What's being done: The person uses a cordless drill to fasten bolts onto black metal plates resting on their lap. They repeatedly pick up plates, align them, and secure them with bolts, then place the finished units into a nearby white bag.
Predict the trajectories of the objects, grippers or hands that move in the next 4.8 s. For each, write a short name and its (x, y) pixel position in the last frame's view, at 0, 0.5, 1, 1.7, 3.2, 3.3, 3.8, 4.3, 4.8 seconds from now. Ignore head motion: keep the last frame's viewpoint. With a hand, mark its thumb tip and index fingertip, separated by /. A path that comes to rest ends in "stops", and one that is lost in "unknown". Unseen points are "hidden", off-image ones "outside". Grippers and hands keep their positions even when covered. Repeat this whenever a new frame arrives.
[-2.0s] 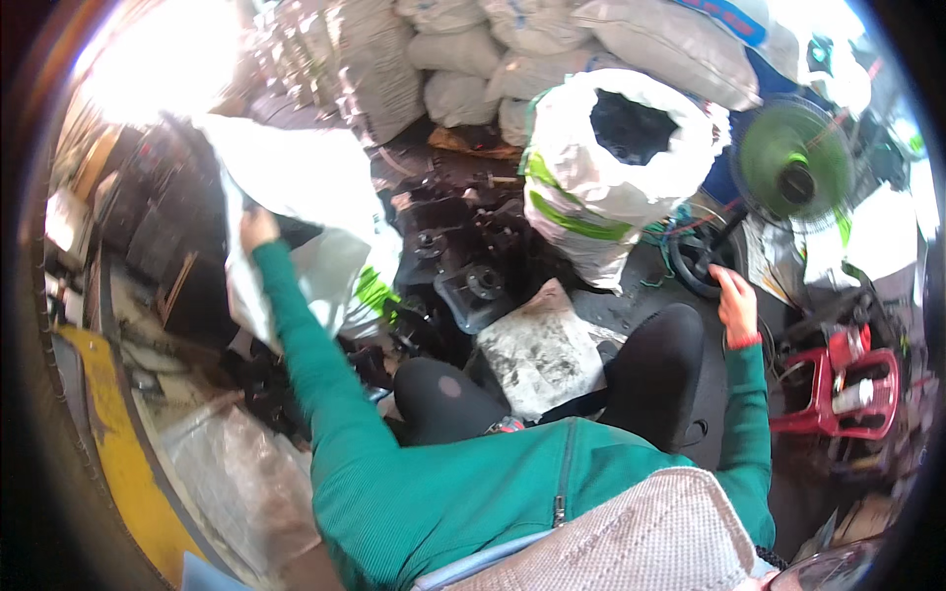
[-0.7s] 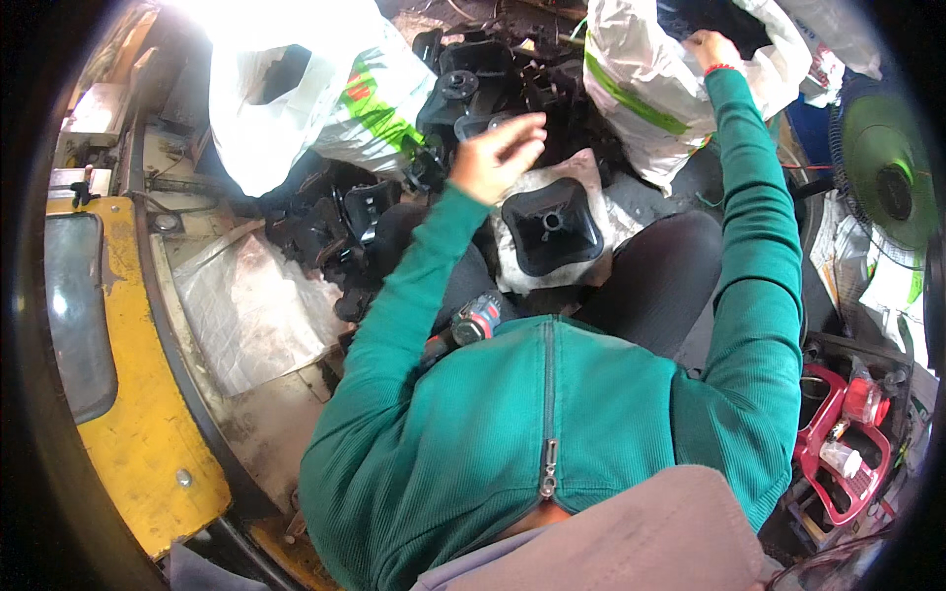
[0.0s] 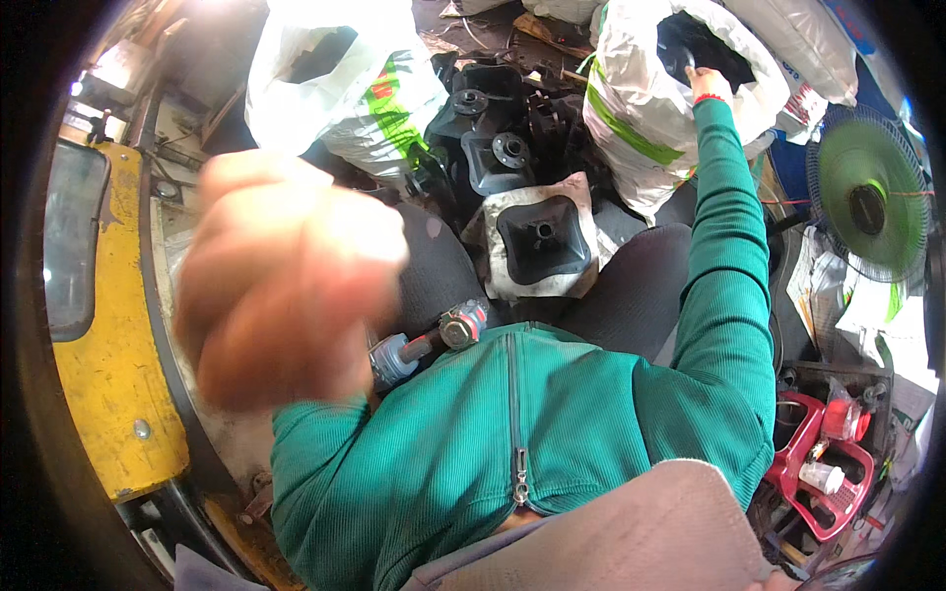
round black flange with holes: (678, 62) (587, 157) (548, 225) (545, 225) (545, 225) (545, 225) (534, 235) (530, 230) (527, 230)
blue and red cordless drill: (448, 331) (448, 331) (448, 331) (468, 331) (485, 275) (477, 258) (488, 209) (489, 198) (486, 195)
left hand: (306, 342)/(307, 289) (482, 200)/(482, 187) (533, 223)/(529, 203) (451, 351)/(457, 313) (485, 307)/(484, 253) (479, 290)/(475, 248) (486, 241)/(478, 216) (479, 230)/(475, 212) (475, 226)/(473, 207)
right hand: (682, 68)/(694, 72) (622, 150)/(617, 148) (565, 221)/(565, 228) (583, 242)/(583, 219) (563, 247)/(549, 235) (567, 241)/(550, 240) (550, 225)/(553, 233) (549, 222)/(547, 230) (546, 222)/(543, 230)

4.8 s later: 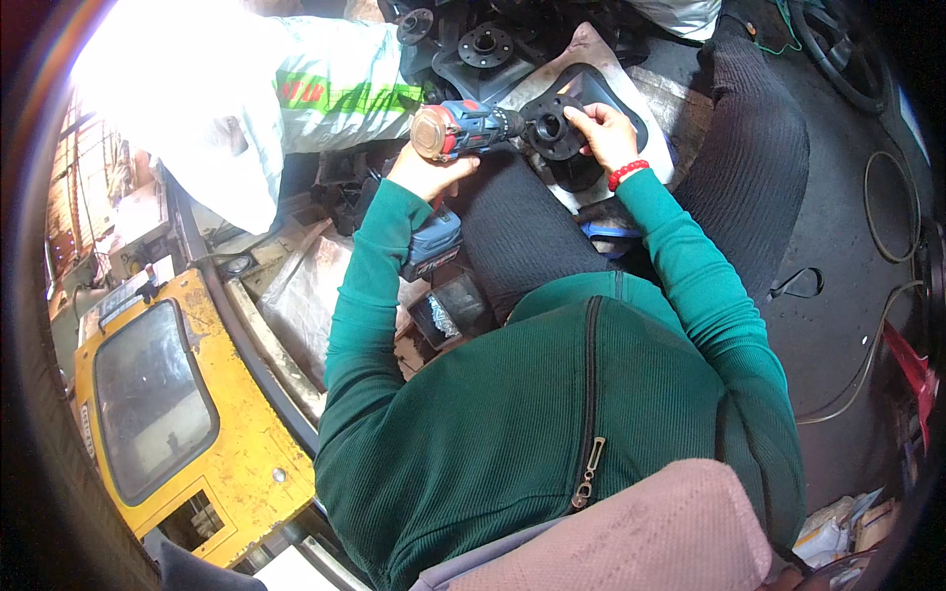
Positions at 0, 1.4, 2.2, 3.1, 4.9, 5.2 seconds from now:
square black horn-shaped plate: (579, 129) (573, 129) (573, 119) (573, 119) (583, 115) (590, 113)
round black flange with holes: (553, 127) (564, 122) (561, 123) (561, 123) (575, 127) (575, 127)
blue and red cordless drill: (458, 130) (478, 131) (513, 197) (504, 201) (490, 158) (506, 130)
left hand: (472, 168)/(463, 143) (492, 168)/(473, 144) (523, 243)/(503, 190) (510, 233)/(503, 177) (493, 190)/(476, 161) (508, 164)/(492, 131)
right hand: (565, 111)/(572, 119) (586, 107)/(596, 102) (598, 132)/(591, 99) (592, 133)/(584, 101) (596, 94)/(595, 100) (596, 94)/(594, 99)

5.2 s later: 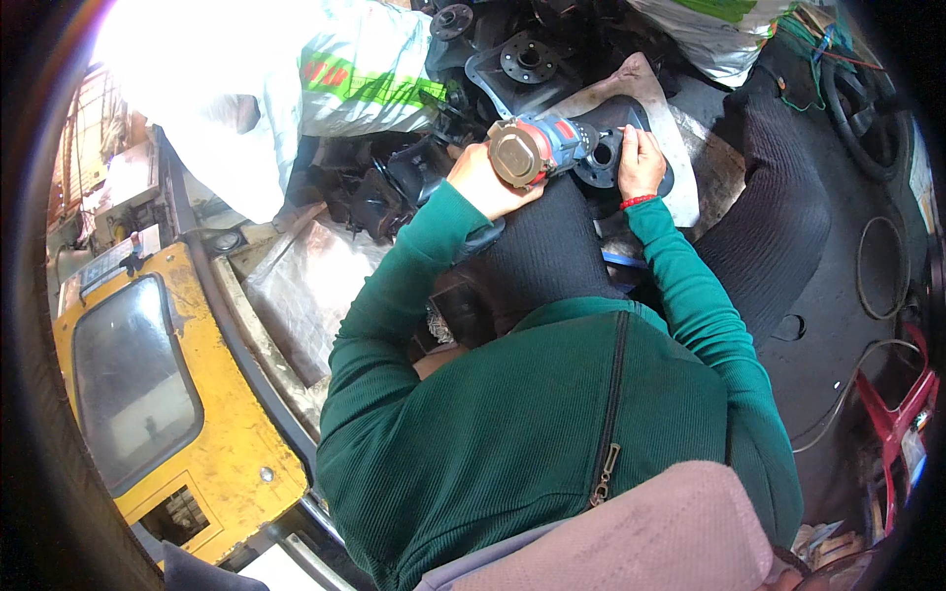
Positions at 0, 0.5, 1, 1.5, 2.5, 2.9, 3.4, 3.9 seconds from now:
square black horn-shaped plate: (618, 145) (620, 145) (622, 144) (596, 149) (612, 150) stops
blue and red cordless drill: (535, 151) (551, 130) (555, 143) (563, 257) (543, 290) stops
left hand: (540, 192)/(527, 154) (550, 163)/(546, 133) (563, 173)/(563, 143) (557, 290)/(558, 229) (469, 317)/(452, 292) (467, 309)/(452, 288) stops
right hand: (628, 129)/(624, 132) (624, 131)/(620, 134) (625, 137)/(622, 137) (632, 115)/(630, 114) (671, 82)/(677, 74) (685, 84)/(690, 72) (683, 82)/(690, 70) (679, 88)/(680, 68)

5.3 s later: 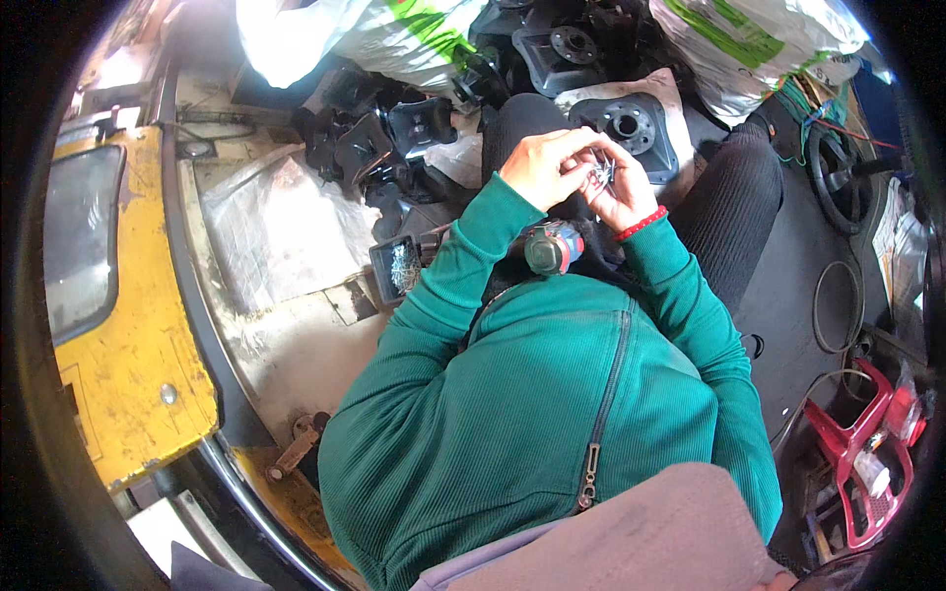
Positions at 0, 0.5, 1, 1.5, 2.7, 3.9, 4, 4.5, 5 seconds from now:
blue and red cordless drill: (550, 248) (550, 248) (550, 248) (550, 248) (550, 248) (555, 185) (556, 184) (570, 206) (537, 149)
handful of silver bolts: (602, 174) (612, 166) (622, 168) (648, 160) (621, 161) (630, 168) (629, 169) (619, 174) hidden
left hand: (585, 169)/(598, 139) (600, 165)/(608, 148) (590, 114)/(594, 104) (430, 161)/(428, 154) (438, 234)/(435, 204) (550, 211)/(560, 142) (550, 211)/(561, 143) (549, 219)/(578, 158) (549, 188)/(538, 151)
right hand: (606, 136)/(581, 131) (614, 133)/(595, 131) (628, 128)/(592, 120) (645, 136)/(628, 128) (623, 142)/(605, 120) (634, 137)/(626, 127) (631, 138)/(625, 128) (620, 145)/(615, 141) (653, 167)/(637, 162)

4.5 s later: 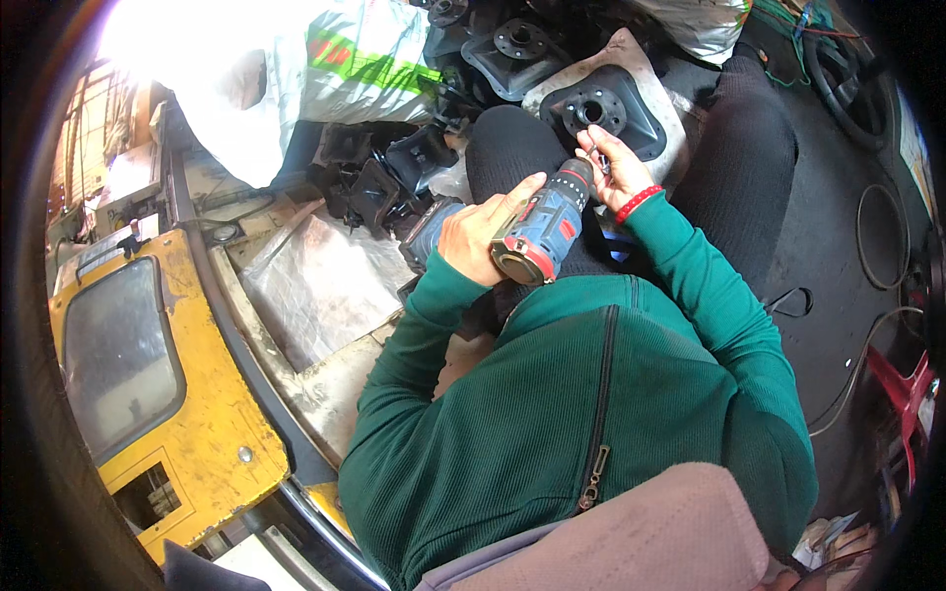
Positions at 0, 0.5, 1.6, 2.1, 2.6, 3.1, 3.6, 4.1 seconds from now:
blue and red cordless drill: (541, 228) (494, 181) (536, 152) (526, 153) (542, 162) (520, 160) (522, 170) (523, 161)
handful of silver bolts: (603, 164) hidden hidden (649, 146) (645, 158) (637, 168) stops
left hand: (527, 245)/(533, 178) (518, 215)/(497, 179) (540, 173)/(532, 152) (547, 196)/(528, 145) (555, 209)/(539, 152) (538, 207)/(522, 154) stops
right hand: (593, 133)/(589, 129) (638, 144)/(622, 142) (614, 124)/(613, 122) (658, 111)/(630, 108) (647, 123)/(616, 115) (628, 132)/(608, 129) (620, 141)/(608, 139) (622, 138)/(606, 138)

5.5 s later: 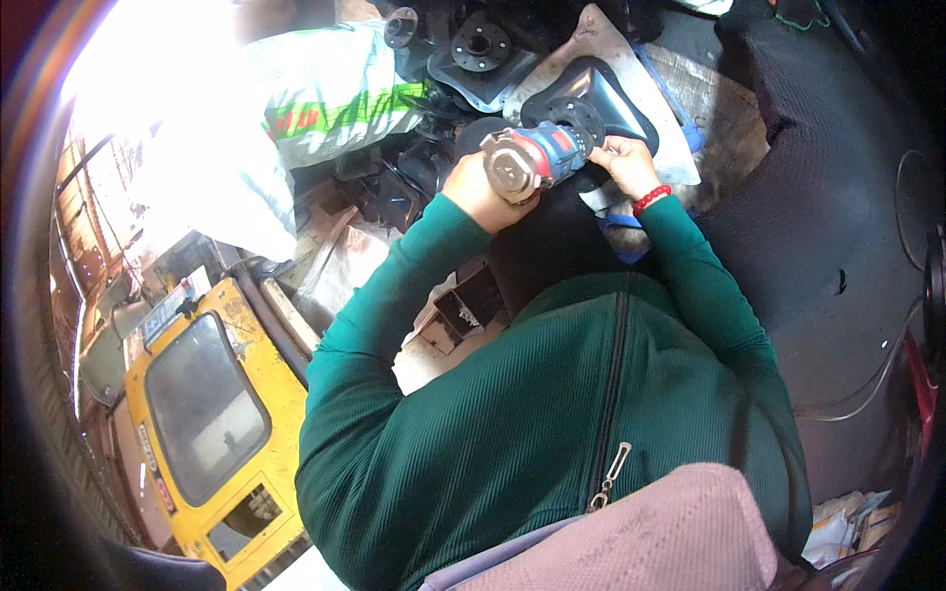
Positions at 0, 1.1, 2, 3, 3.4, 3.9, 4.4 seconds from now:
square black horn-shaped plate: (588, 115) (438, 38) (465, 71) stops
round black flange with holes: (573, 126) (426, 14) (466, 53) stops
blue and red cordless drill: (532, 160) (549, 270) stops
square black horn-shaped plate: hidden hidden hidden hidden (573, 116) (591, 127) (580, 122)
round black flange with holes: hidden hidden hidden hidden (767, 128) (591, 100) (576, 115)
left hand: (533, 198)/(528, 162) (296, 224)/(271, 212) (269, 91)/(262, 94) (505, 115)/(494, 98) (586, 138)/(576, 104) (573, 122)/(557, 89) (526, 194)/(516, 163)
right hand: (583, 149)/(596, 164) (465, 21)/(475, 26) unknown

